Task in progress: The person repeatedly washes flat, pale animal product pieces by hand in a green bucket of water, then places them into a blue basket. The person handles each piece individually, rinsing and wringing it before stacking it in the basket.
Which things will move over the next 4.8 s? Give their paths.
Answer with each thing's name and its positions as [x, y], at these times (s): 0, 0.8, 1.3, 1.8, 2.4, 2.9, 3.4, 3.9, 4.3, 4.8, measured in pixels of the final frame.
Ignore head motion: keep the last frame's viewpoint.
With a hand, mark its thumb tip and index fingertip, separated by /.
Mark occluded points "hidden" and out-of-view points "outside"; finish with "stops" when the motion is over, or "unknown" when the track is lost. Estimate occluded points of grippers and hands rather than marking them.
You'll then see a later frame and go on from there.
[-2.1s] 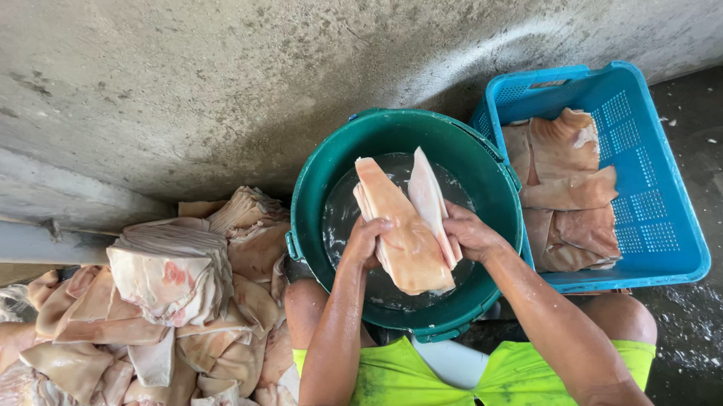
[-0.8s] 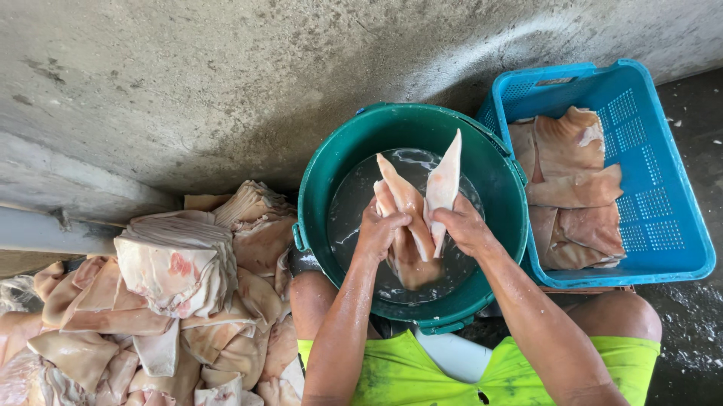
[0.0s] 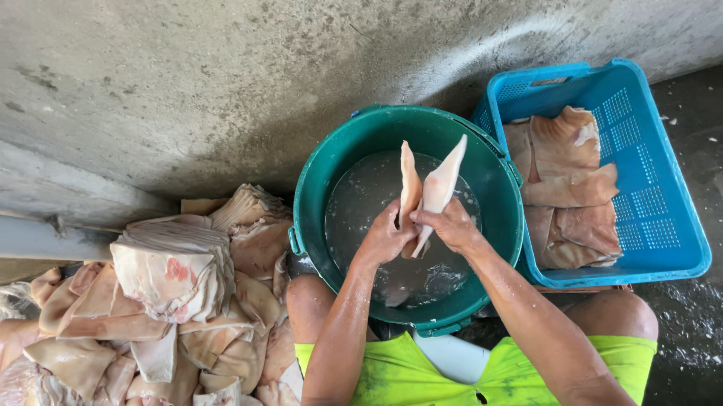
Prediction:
tapered tan pork skin piece: [409, 192] [395, 218] [379, 213] [386, 210] [377, 239] [379, 211] [386, 211] [382, 186] [398, 203] [381, 200]
pointed pale pork skin piece: [441, 189] [385, 175] [427, 235] [418, 237] [405, 240] [402, 197] [435, 220] [398, 177] [426, 229] [398, 188]
left hand: [415, 226]/[412, 199] [398, 203]/[402, 197] [391, 212]/[393, 212] [386, 198]/[402, 191] [388, 226]/[392, 222] [389, 197]/[402, 192] [377, 186]/[386, 193] [381, 189]/[391, 201] [404, 201]/[398, 194] [390, 201]/[380, 183]
right hand: [416, 216]/[417, 194] [401, 186]/[392, 188] [408, 199]/[403, 205] [395, 190]/[392, 181] [421, 198]/[416, 204] [391, 216]/[399, 181] [428, 192]/[427, 198] [388, 172]/[392, 164] [427, 181]/[417, 191] [409, 181]/[406, 176]

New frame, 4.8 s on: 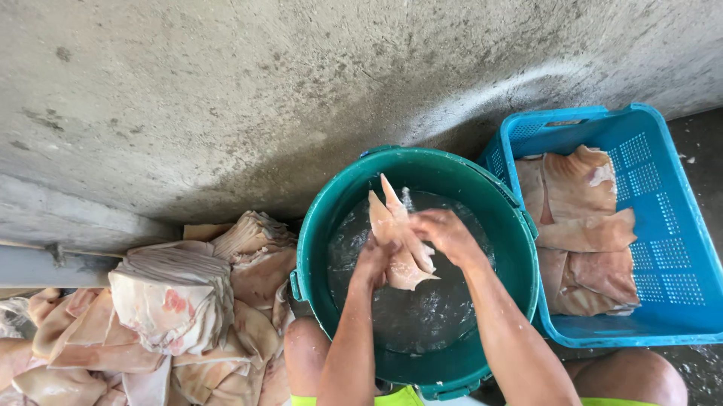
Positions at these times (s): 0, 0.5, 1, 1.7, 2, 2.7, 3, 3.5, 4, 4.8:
tapered tan pork skin piece: [390, 239] [401, 225] [524, 211] [580, 181] [559, 179] [559, 179] [559, 179] hidden hidden hidden
pointed pale pork skin piece: [407, 226] [413, 199] [525, 182] [577, 173] [557, 186] hidden hidden hidden hidden hidden
left hand: [398, 241]/[389, 222] [395, 226]/[407, 221] [517, 218]/[515, 204] [572, 216]/[568, 172] [554, 213]/[552, 169] [581, 202]/[594, 156] [541, 220]/[537, 165] [393, 263]/[382, 230] [408, 270]/[401, 233] [401, 265]/[396, 230]
right hand: [419, 222]/[416, 216] [413, 240]/[434, 194] [536, 224]/[555, 199] [583, 189]/[583, 179] [570, 207]/[583, 198] [591, 174]/[590, 176] [554, 187]/[546, 187] [402, 272]/[404, 264] [385, 286]/[384, 274] [415, 257]/[419, 248]

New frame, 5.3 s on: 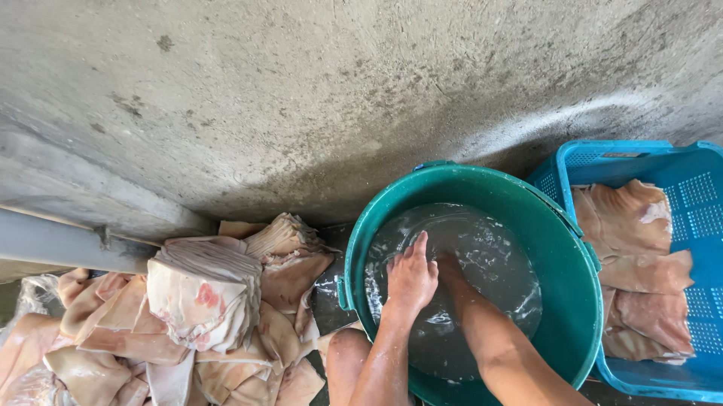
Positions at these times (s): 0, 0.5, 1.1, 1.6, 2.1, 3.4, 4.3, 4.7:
broad folded pork skin sheet: hidden hidden [427, 243] [448, 251] [420, 212] [439, 234] stops
left hand: [433, 265]/[420, 233] [426, 265]/[412, 231] [414, 253]/[403, 224] [407, 232]/[440, 230] [423, 230]/[409, 215] [452, 275]/[402, 227] [461, 280]/[411, 248] [449, 268]/[411, 243]
right hand: [422, 263]/[425, 253] [439, 249]/[440, 245] [438, 251]/[441, 249] [464, 236]/[465, 235] [455, 251]/[489, 214] [490, 282]/[494, 247] [474, 287]/[492, 275] [476, 302]/[471, 280]

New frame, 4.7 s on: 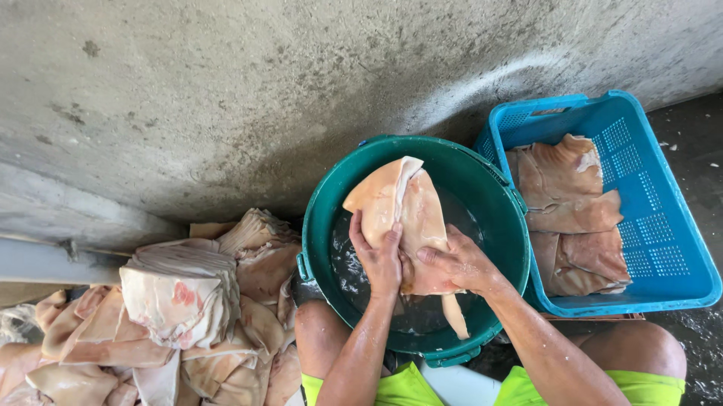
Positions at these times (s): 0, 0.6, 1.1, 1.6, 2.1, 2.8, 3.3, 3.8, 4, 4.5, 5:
broad folded pork skin sheet: [382, 201] [364, 206] [391, 199] [405, 227] [391, 224] [394, 214] [402, 206] [410, 211] [420, 217] [416, 225] [399, 223]
red-stained squarish pork skin piece: [427, 235] [423, 247] [440, 263] [450, 238] [418, 215] [408, 248] [411, 265] [415, 268] [405, 265] [422, 258] [437, 252]
left hand: [395, 229]/[361, 212] [363, 217]/[351, 212] [375, 232]/[370, 229] [397, 237]/[390, 206] [355, 213]/[378, 205] [401, 224]/[389, 194] [410, 233]/[377, 196] [383, 236]/[364, 197] [362, 225]/[369, 195] [414, 235]/[418, 232] [381, 215]/[383, 204]
right hand: [422, 256]/[419, 239] [435, 272]/[427, 257] [441, 247]/[433, 237] [443, 253]/[443, 253] [422, 216]/[419, 204] [398, 239]/[398, 212] [407, 236]/[406, 213] [426, 232]/[422, 212] [437, 230]/[433, 209] [440, 215]/[428, 199] [445, 209]/[424, 215]

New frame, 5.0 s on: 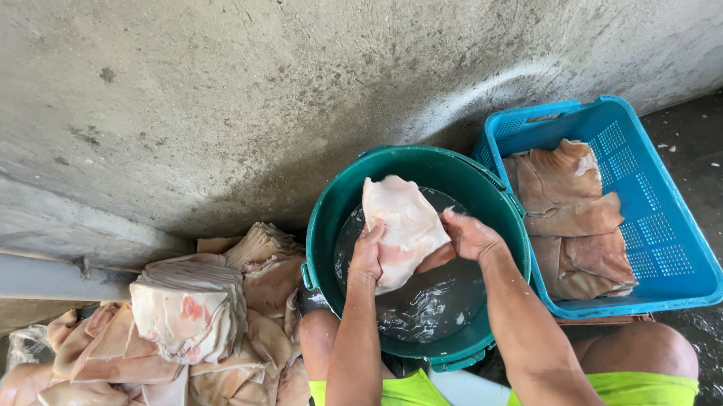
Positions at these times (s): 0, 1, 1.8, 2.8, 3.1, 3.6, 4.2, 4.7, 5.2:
broad folded pork skin sheet: [400, 229] [410, 266] [398, 254] [407, 268] [403, 246] [393, 256] [393, 269] [420, 282] [425, 280]
red-stained squarish pork skin piece: [438, 256] hidden [429, 235] hidden hidden [438, 297] [429, 271] [402, 242] [410, 232]
left hand: [382, 221]/[384, 211] [407, 253]/[394, 261] [379, 222]/[383, 222] [385, 241]/[400, 245] [372, 229]/[403, 227] [383, 244]/[372, 244] [386, 242]/[377, 251] [364, 236]/[387, 243] [380, 239]/[404, 243]
right hand: [444, 213]/[424, 220] [435, 251]/[439, 255] [436, 236]/[440, 228] [394, 258]/[397, 242] [408, 214]/[410, 220] [415, 223]/[416, 219] [418, 248]/[423, 248] [410, 217]/[407, 218] [415, 218]/[410, 204]

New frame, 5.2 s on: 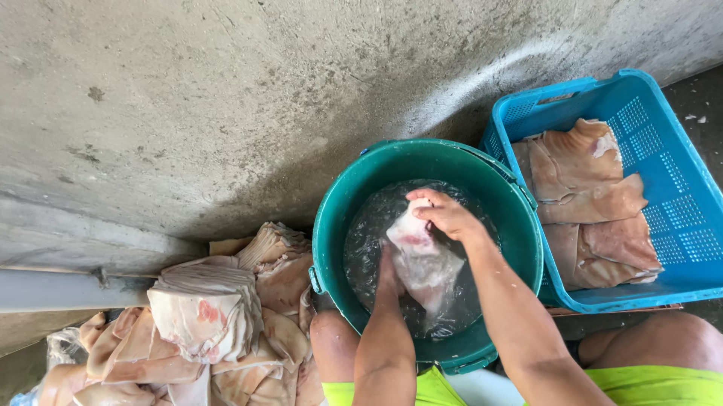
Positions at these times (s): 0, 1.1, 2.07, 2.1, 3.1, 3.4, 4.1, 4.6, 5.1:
broad folded pork skin sheet: [432, 276] [420, 248] [488, 193] [493, 191] [614, 214] [597, 221] [606, 225] [624, 231] [624, 231]
red-stained squarish pork skin piece: [412, 229] [439, 277] hidden hidden hidden hidden hidden hidden hidden
left hand: [383, 237]/[409, 239] [397, 233]/[416, 240] [496, 182]/[476, 160] [502, 180]/[483, 158] [615, 199]/[593, 186] [611, 224]/[578, 204] [623, 227]/[595, 184] [542, 189]/[516, 155] [400, 235]/[382, 201]
right hand: [417, 215]/[411, 200] [422, 258]/[415, 242] [519, 197]/[525, 187] [525, 195]/[531, 188] [658, 199]/[663, 195] [647, 222]/[657, 209] [642, 218]/[652, 196] [560, 173]/[555, 158] [425, 252]/[430, 218]

